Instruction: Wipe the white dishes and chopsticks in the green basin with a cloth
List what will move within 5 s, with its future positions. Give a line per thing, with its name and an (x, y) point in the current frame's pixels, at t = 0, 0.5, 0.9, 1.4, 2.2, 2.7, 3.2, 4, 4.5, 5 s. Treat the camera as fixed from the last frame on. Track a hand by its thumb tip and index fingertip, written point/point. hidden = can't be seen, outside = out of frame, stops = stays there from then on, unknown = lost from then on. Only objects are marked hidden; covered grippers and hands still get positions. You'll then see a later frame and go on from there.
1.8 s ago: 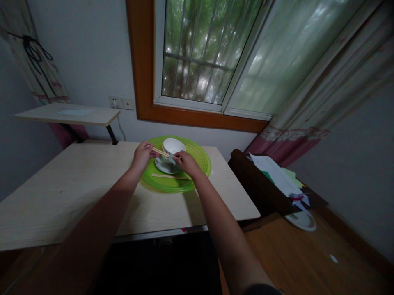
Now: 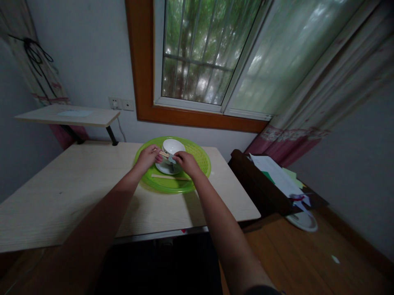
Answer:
gray cleaning cloth: (172, 160) (182, 157) (184, 157) (188, 158) (190, 158) (179, 159) (176, 164) (177, 166) (176, 166) (181, 163)
left hand: (161, 150)/(160, 152) (153, 144)/(151, 146) (161, 150)/(155, 146) (157, 144)/(150, 146) (156, 145)/(149, 145) (164, 150)/(158, 150) (167, 153)/(163, 153) (167, 153)/(164, 154) (166, 156)/(165, 160) (150, 155)/(148, 161)
right hand: (173, 158)/(172, 158) (182, 150)/(182, 156) (185, 149)/(184, 154) (193, 146)/(192, 150) (194, 146)/(197, 146) (184, 150)/(182, 149) (173, 158)/(173, 155) (175, 157)/(175, 156) (173, 158)/(172, 156) (181, 158)/(181, 156)

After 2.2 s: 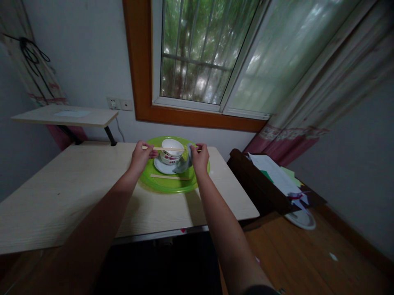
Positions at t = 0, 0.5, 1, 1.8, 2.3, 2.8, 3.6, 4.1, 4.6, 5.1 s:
gray cleaning cloth: (189, 157) (178, 159) (175, 164) (177, 166) (175, 166) (180, 163) (172, 169) (181, 173) (172, 172) (179, 174)
pair of wooden chopsticks: (164, 148) (167, 154) (168, 155) (169, 156) (168, 156) (161, 156) (166, 160) stops
left hand: (155, 145)/(148, 145) (163, 150)/(157, 150) (166, 153)/(162, 153) (166, 153)/(163, 154) (165, 156)/(164, 160) (149, 155)/(147, 161) (164, 162)/(161, 167) (152, 160)/(149, 166) (163, 163)/(159, 168) (153, 160)/(149, 165)
right hand: (193, 146)/(196, 145) (183, 149)/(181, 149) (173, 158)/(172, 155) (174, 157)/(174, 156) (173, 158)/(171, 156) (180, 158)/(180, 156) (170, 163)/(169, 161) (183, 164)/(183, 163) (169, 165)/(168, 162) (179, 164)/(178, 161)

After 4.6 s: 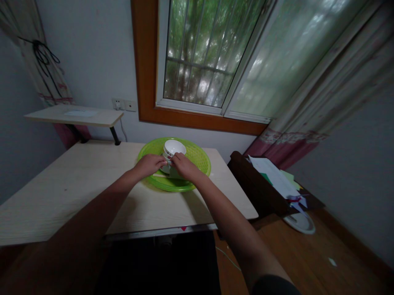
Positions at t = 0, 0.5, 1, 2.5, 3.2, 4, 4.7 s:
left hand: (166, 162)/(162, 168) (156, 159)/(153, 164) (168, 162)/(164, 167) (159, 161)/(157, 165) (165, 164)/(163, 166) (165, 166)/(164, 168) (163, 166)/(161, 170)
right hand: (171, 164)/(171, 162) (181, 164)/(180, 161) (172, 164)/(172, 160) (180, 166)/(179, 163) (178, 170)/(177, 165) (171, 159)/(172, 157) (170, 169)/(169, 167)

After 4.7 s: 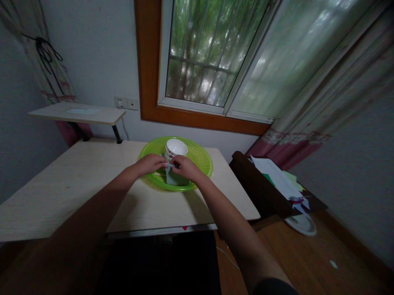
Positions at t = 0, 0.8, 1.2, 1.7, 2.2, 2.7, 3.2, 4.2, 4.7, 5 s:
gray cleaning cloth: (175, 175) (177, 179) (181, 177) (191, 174) (196, 160) (172, 168) (173, 169) (174, 169) (181, 171) (183, 171)
right hand: (172, 168)/(171, 166) (177, 173)/(174, 165) (186, 173)/(184, 168) (204, 165)/(201, 163) (197, 150)/(197, 151) (173, 166)/(171, 162) (172, 165)/(169, 162) (171, 165)/(169, 163) (180, 165)/(178, 163) (182, 166)/(180, 164)

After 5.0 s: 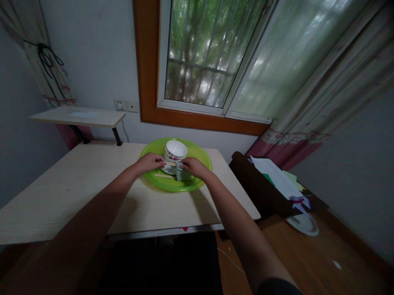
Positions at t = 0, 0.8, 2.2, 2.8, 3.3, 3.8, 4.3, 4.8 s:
gray cleaning cloth: (182, 172) (174, 170) (181, 172) (195, 169) (198, 169) (198, 169) (188, 174) (192, 170)
pair of wooden chopsticks: (171, 177) (171, 177) (171, 177) (171, 177) (171, 177) (168, 167) (166, 155) (167, 153)
left hand: (165, 164)/(164, 167) (166, 163)/(164, 166) (165, 162)/(163, 166) (162, 169)/(161, 170) (156, 181)/(159, 177) unknown
right hand: (181, 167)/(179, 165) (173, 166)/(171, 163) (179, 165)/(176, 162) (196, 165)/(194, 165) (199, 164)/(197, 165) (198, 165)/(196, 164) (189, 169)/(187, 169) (195, 162)/(195, 164)

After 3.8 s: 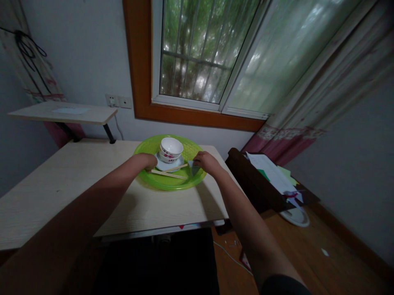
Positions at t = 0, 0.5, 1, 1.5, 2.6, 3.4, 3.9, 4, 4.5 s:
gray cleaning cloth: (194, 167) (184, 172) (188, 168) (194, 153) (166, 168) (167, 166) (168, 170) (167, 170) (174, 160)
pair of wooden chopsticks: (159, 168) (155, 156) (157, 154) (167, 163) (161, 160) (156, 162) (157, 163) (159, 163) (161, 164)
right hand: (194, 163)/(192, 162) (185, 167)/(183, 167) (191, 160)/(191, 162) (199, 139)/(198, 141) (167, 163)/(164, 161) (170, 163)/(172, 161) (168, 166)/(169, 161) (169, 168)/(169, 161) (181, 150)/(182, 153)

